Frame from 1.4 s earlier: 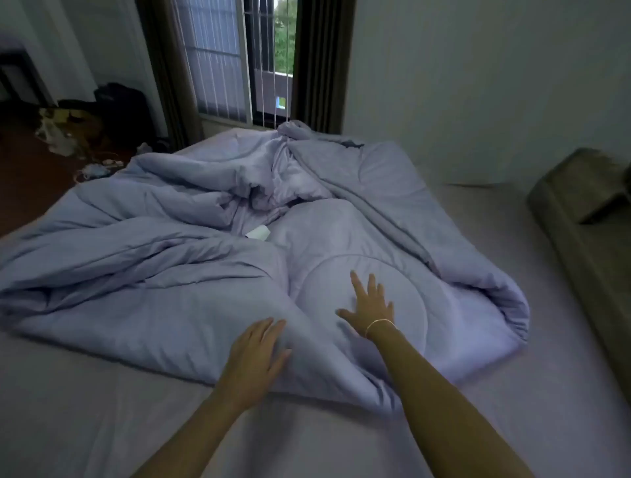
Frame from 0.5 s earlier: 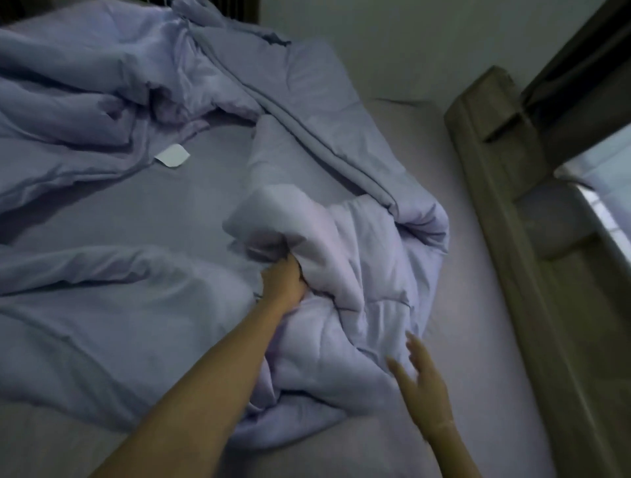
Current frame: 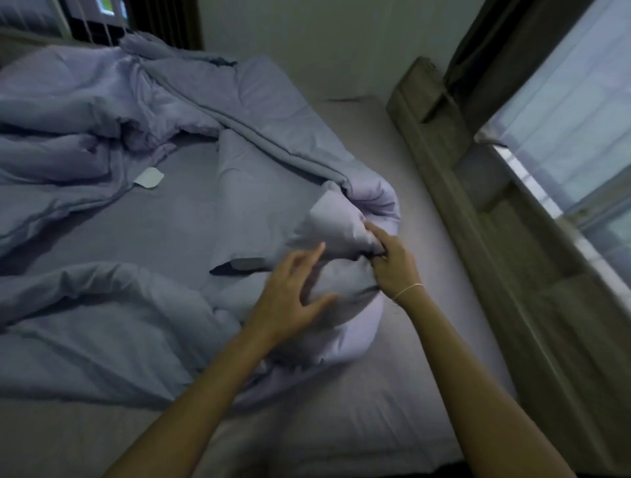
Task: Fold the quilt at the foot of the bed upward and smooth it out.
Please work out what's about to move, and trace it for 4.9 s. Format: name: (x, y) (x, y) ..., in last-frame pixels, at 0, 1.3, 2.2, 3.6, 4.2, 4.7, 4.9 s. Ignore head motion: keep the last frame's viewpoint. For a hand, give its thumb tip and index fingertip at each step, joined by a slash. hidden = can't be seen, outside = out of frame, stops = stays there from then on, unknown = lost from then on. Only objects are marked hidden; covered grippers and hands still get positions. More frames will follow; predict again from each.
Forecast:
lavender quilt: (197, 217) (396, 320) (429, 345) (272, 306) (103, 224) stops
left hand: (335, 292)/(321, 243) outside (530, 307)/(530, 308) outside/(302, 469) outside outside outside
right hand: (373, 250)/(364, 222) (526, 435)/(523, 416) (506, 424)/(518, 413) outside outside/(138, 432) outside outside

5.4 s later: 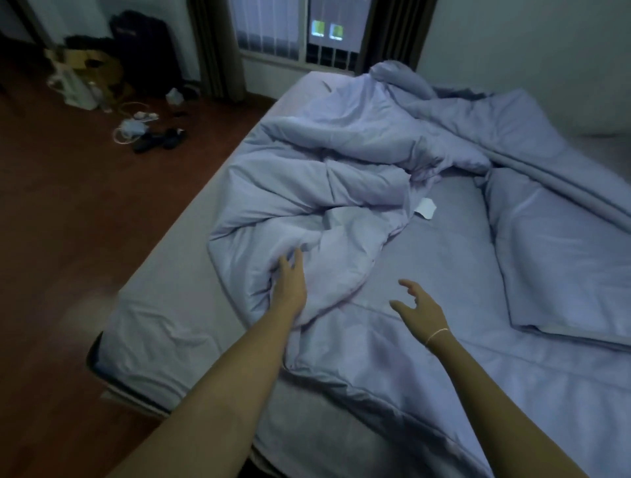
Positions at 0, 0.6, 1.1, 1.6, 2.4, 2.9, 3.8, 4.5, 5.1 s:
lavender quilt: (434, 246) (350, 258) (380, 272) (364, 303) (394, 295) (230, 296) (248, 266) (300, 252) (253, 203)
left hand: (306, 275)/(296, 250) (137, 400)/(173, 386) (264, 329)/(273, 313) (274, 357)/(297, 336) (244, 302)/(253, 276) outside (24, 283)/(44, 264) (137, 289)/(158, 272) (89, 167)/(109, 156)
right hand: (391, 303)/(399, 283) (287, 299)/(326, 272) (258, 422)/(253, 413) (354, 404)/(387, 392) (242, 348)/(262, 330) (62, 326)/(102, 306) (102, 304)/(135, 294) (183, 258)/(220, 254) (153, 179)/(170, 176)

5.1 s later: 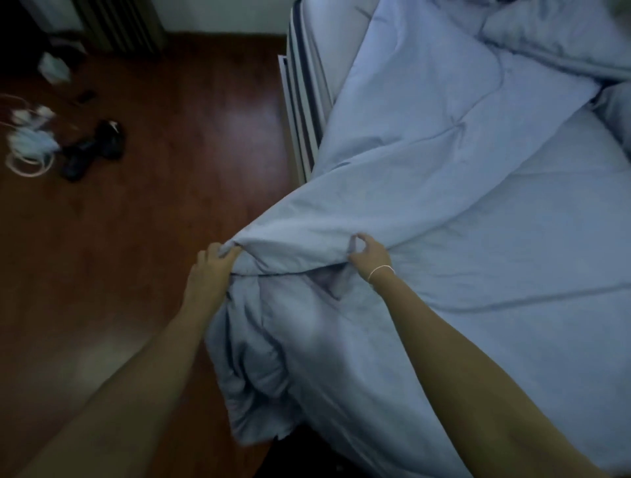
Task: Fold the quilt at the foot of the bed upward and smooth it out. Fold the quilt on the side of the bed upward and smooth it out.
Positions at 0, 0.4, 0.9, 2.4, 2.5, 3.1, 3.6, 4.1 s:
lavender quilt: (454, 227) (503, 194) (503, 194) (503, 194) (503, 194) (446, 7) (417, 88) (435, 36)
left hand: (220, 277)/(236, 245) (208, 261)/(215, 222) (266, 159)/(271, 126) (333, 8)/(331, 12) outside/(340, 13) outside/(412, 7) (394, 53)/(418, 49) (378, 4)/(387, 14)
right hand: (347, 255)/(353, 239) (343, 247)/(355, 226) (350, 172)/(365, 158) (411, 33)/(434, 44) (410, 48)/(437, 57) (330, 14)/(320, 36) (402, 78)/(434, 90) (402, 38)/(398, 47)

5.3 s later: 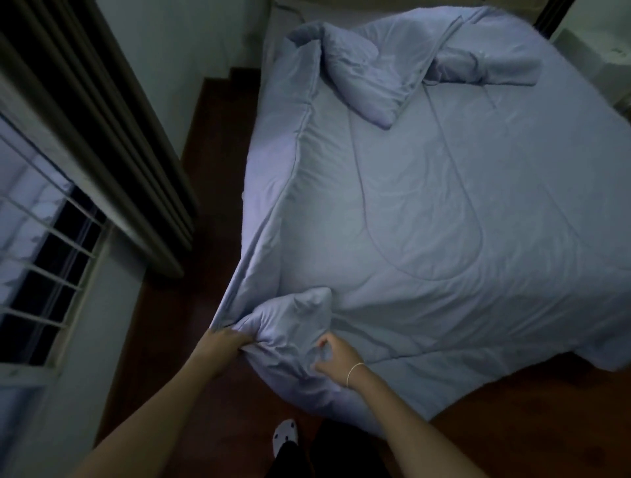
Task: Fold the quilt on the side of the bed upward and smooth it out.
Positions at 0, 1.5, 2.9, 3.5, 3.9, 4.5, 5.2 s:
lavender quilt: (414, 207) (393, 162) (312, 142) (446, 190) (446, 190) (446, 190) (383, 42)
left hand: (248, 347)/(258, 339) (298, 238)/(294, 234) (175, 203)/(184, 200) (200, 118)/(209, 108) (228, 58)/(235, 48) (264, 20)/(273, 11) (287, 13)/(295, 14)
right hand: (310, 367)/(319, 349) (331, 246)/(334, 230) (272, 223)/(291, 221) (238, 129)/(263, 120) (249, 73)/(272, 71) (286, 32)/(307, 34) (342, 54)/(360, 63)

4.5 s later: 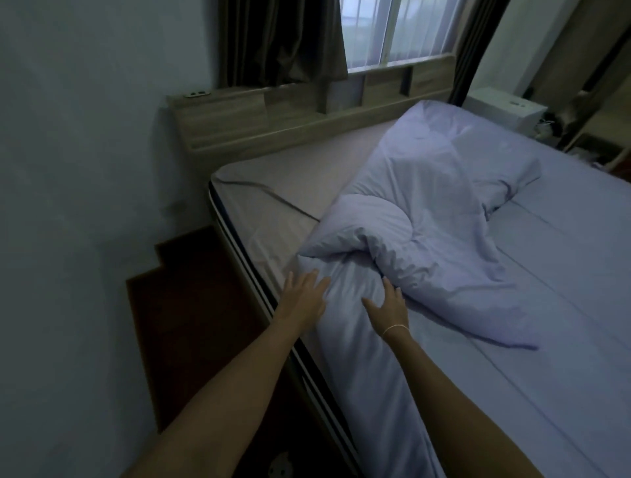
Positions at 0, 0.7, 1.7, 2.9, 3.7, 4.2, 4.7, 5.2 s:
lavender quilt: (483, 276) (443, 221) (429, 197) (349, 164) (313, 163) (264, 144) (254, 142) (267, 171)
left hand: (324, 299)/(325, 273) (300, 231)/(305, 222) (371, 168)/(369, 148) (218, 148)/(217, 145) (225, 171)/(229, 169) (174, 176)/(180, 183) (190, 170)/(189, 168) (203, 178)/(204, 180)
right hand: (361, 295)/(384, 279) (396, 252)/(435, 262) (352, 186)/(361, 189) (278, 183)/(302, 170) (216, 188)/(233, 193) (220, 183)/(232, 181) (211, 170)/(221, 168) (229, 166)/(233, 165)

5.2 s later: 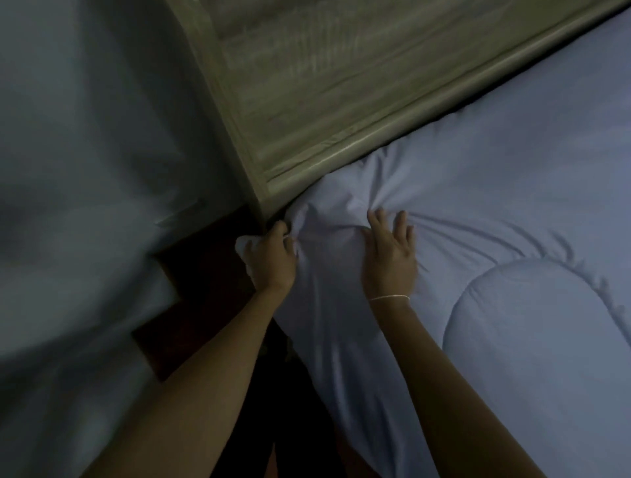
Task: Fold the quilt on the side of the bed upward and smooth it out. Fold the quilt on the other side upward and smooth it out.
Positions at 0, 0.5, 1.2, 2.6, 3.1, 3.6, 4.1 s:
lavender quilt: (483, 256) (460, 263) (441, 308) outside stops
left hand: (285, 236)/(286, 241) (251, 247)/(245, 240) (250, 247)/(246, 251) (373, 352)/(389, 312) (410, 456)/(418, 392) outside outside
right hand: (370, 229)/(374, 214) (369, 190)/(370, 179) (385, 251)/(400, 214) outside/(392, 452) outside outside outside

